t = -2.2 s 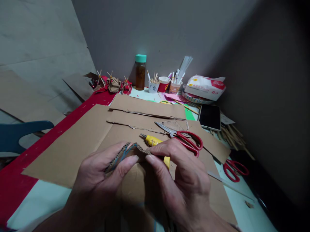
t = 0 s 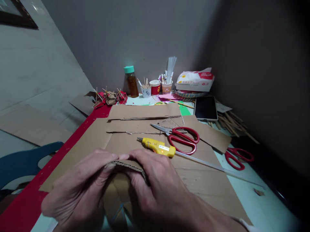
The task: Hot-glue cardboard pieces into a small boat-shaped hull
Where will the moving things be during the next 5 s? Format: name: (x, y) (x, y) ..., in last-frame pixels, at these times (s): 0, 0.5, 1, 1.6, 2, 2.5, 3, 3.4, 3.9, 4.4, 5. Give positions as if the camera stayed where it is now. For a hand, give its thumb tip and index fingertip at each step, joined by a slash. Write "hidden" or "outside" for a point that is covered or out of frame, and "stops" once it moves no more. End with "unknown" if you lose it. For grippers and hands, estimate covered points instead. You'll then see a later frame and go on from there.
cardboard hull piece with pointed flaps and blue lines: (119, 193) (123, 192) (133, 183) (129, 181) (129, 185) stops
left hand: (113, 161)/(121, 158) (117, 157)/(123, 156) (128, 156)/(130, 141) (129, 150)/(128, 140) (131, 154)/(135, 145) (130, 155)/(135, 149) (134, 154)/(136, 147) (133, 154)/(136, 146) (133, 153)/(135, 146) (134, 153)/(136, 147) (132, 153)/(134, 145)
right hand: (130, 169)/(119, 163) (136, 165)/(123, 172) (138, 152)/(130, 156) (144, 145)/(141, 146) (144, 147)/(141, 154) (145, 148)/(140, 155) (146, 148)/(140, 156) (145, 148)/(140, 156) (145, 148)/(141, 157) (146, 148)/(141, 156) (144, 149)/(140, 154)

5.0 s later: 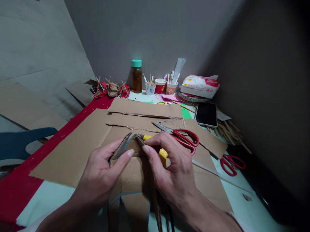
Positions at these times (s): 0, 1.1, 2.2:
cardboard hull piece with pointed flaps and blue lines: (131, 178) (126, 174) (118, 159)
left hand: (136, 148)/(136, 141) (133, 145)/(135, 140) (120, 132)/(118, 131)
right hand: (149, 145)/(145, 151) (145, 150)/(141, 144) (173, 162)/(175, 175)

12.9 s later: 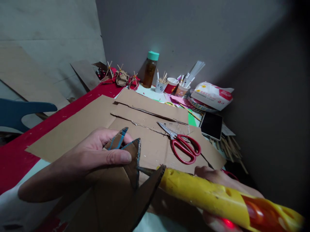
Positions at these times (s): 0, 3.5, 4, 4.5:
cardboard hull piece with pointed flaps and blue lines: (115, 195) (110, 197) (109, 184) (116, 177)
yellow hot glue gun: (218, 198) (218, 209) (208, 187) (166, 153)
left hand: (137, 153)/(129, 155) (133, 154)/(125, 157) (131, 142)/(125, 143) unknown
right hand: (192, 219)/(191, 201) outside/(196, 209) (201, 191)/(192, 184) (167, 160)/(169, 166)

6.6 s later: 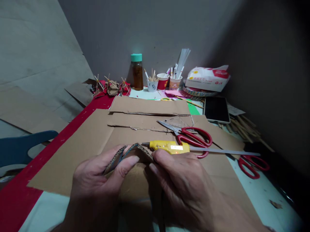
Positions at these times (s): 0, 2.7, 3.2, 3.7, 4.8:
cardboard hull piece with pointed flaps and blue lines: (136, 188) (144, 209) (147, 212) (141, 208) (142, 199)
left hand: (134, 154)/(136, 152) (138, 210)/(153, 183) unknown
right hand: (155, 164)/(164, 182) (167, 189)/(152, 182) (168, 186)/(151, 192) (168, 194)/(153, 188) (163, 170)/(158, 174)

